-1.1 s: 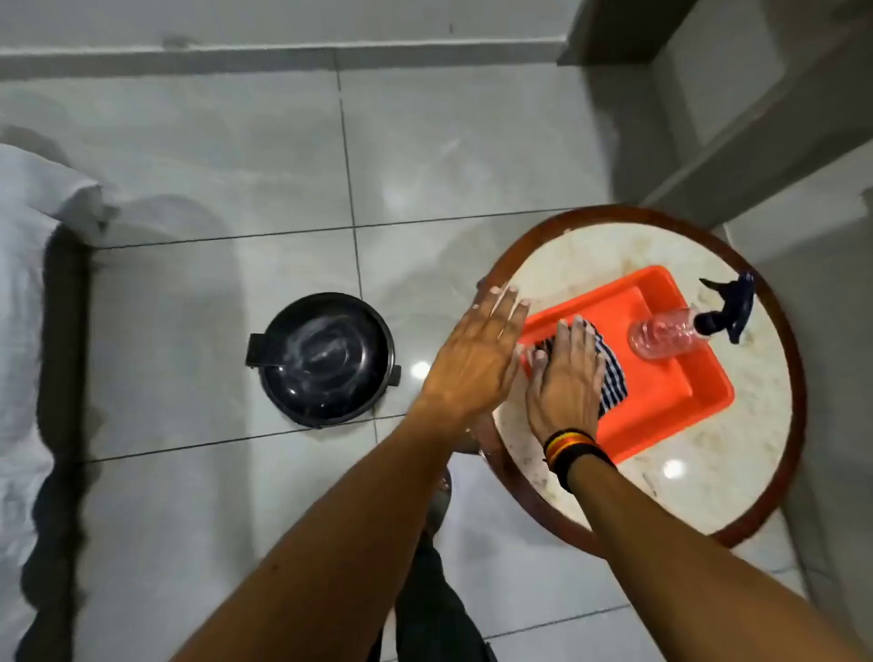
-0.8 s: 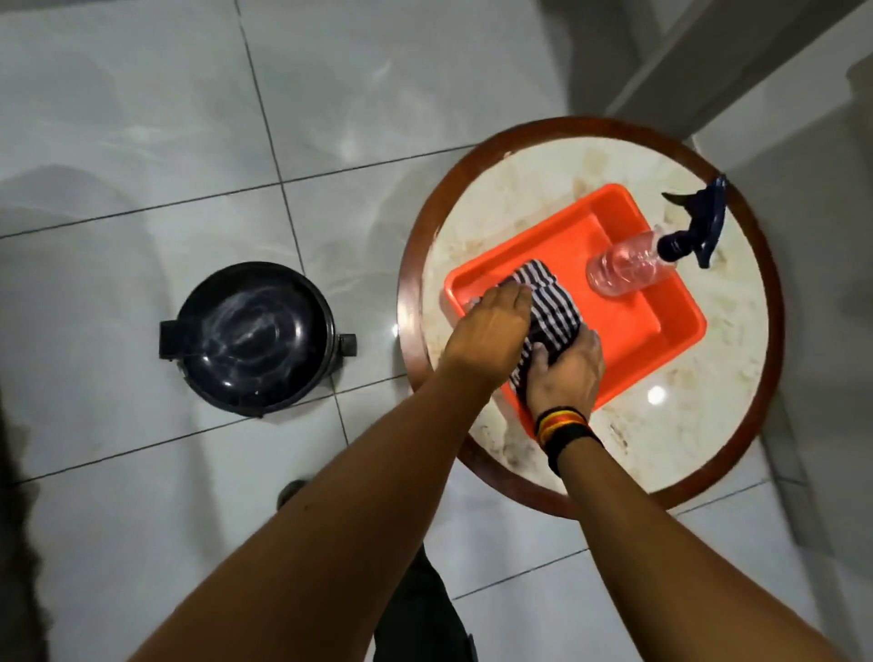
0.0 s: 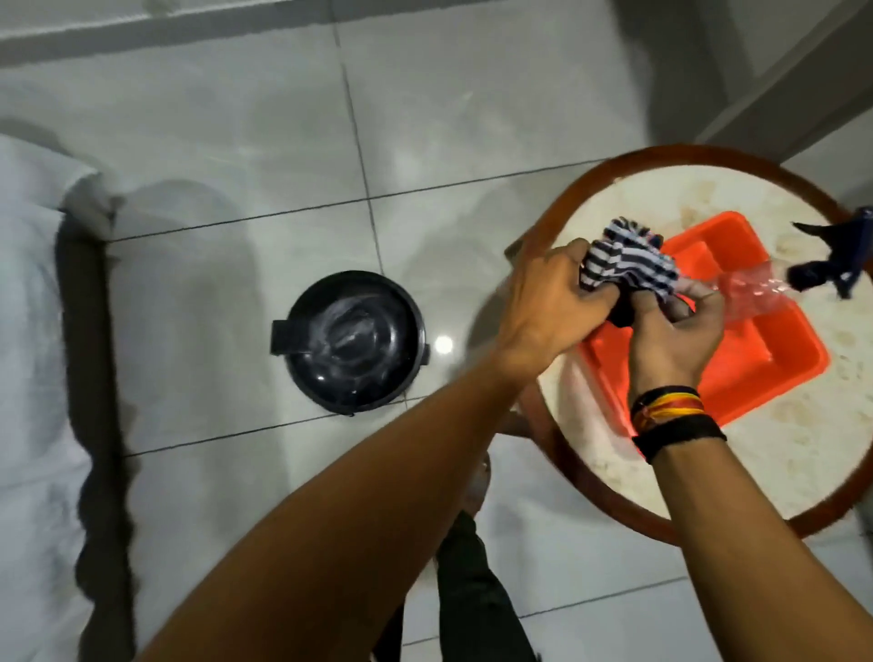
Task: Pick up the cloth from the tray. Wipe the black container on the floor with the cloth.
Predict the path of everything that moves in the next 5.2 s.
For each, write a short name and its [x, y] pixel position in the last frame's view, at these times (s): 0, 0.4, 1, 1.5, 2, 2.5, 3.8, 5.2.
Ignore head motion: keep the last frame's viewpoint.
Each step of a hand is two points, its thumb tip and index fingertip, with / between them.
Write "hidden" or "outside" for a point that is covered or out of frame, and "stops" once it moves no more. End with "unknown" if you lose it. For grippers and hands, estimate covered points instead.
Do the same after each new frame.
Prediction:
black and white checked cloth: [629, 265] [366, 323] [352, 342] [372, 324] [305, 295] [381, 314] [343, 311] [351, 323]
round black lidded container: [353, 341] [353, 341] [353, 341] [354, 336] [353, 334] [352, 335] [354, 327] [320, 338]
left hand: [604, 285]/[593, 276] [352, 330]/[342, 310] [283, 351]/[279, 332] [343, 378]/[299, 309] [338, 373]/[297, 310] [346, 376]/[299, 311] [355, 364]/[297, 314] [315, 360]/[268, 364]
right hand: [639, 297]/[672, 285] [392, 320]/[425, 280] [361, 321]/[396, 292] [356, 323]/[400, 301] [283, 308]/[294, 293] [376, 322]/[402, 304] [334, 327]/[327, 298] [358, 328]/[351, 299]

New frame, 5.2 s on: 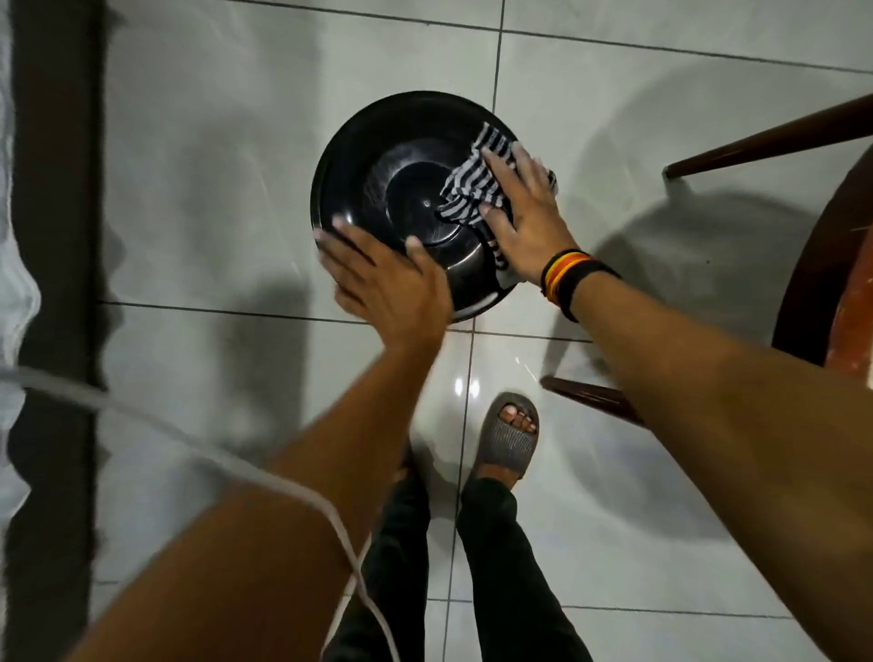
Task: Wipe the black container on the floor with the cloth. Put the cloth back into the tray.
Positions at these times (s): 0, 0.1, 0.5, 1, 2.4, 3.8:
black and white checked cloth: [488, 191] [488, 187] [486, 225] [482, 215] [433, 346] outside
round black lidded container: [423, 205] [424, 206] [425, 205] [424, 205] [428, 206] [741, 111]
left hand: [412, 238]/[334, 222] [400, 198]/[341, 150] [401, 195]/[363, 144] [401, 199]/[362, 148] [403, 195]/[364, 143] outside
right hand: [487, 206]/[489, 153] [488, 207]/[492, 153] [469, 255]/[497, 205] [471, 220]/[488, 175] [452, 405]/[411, 348] outside

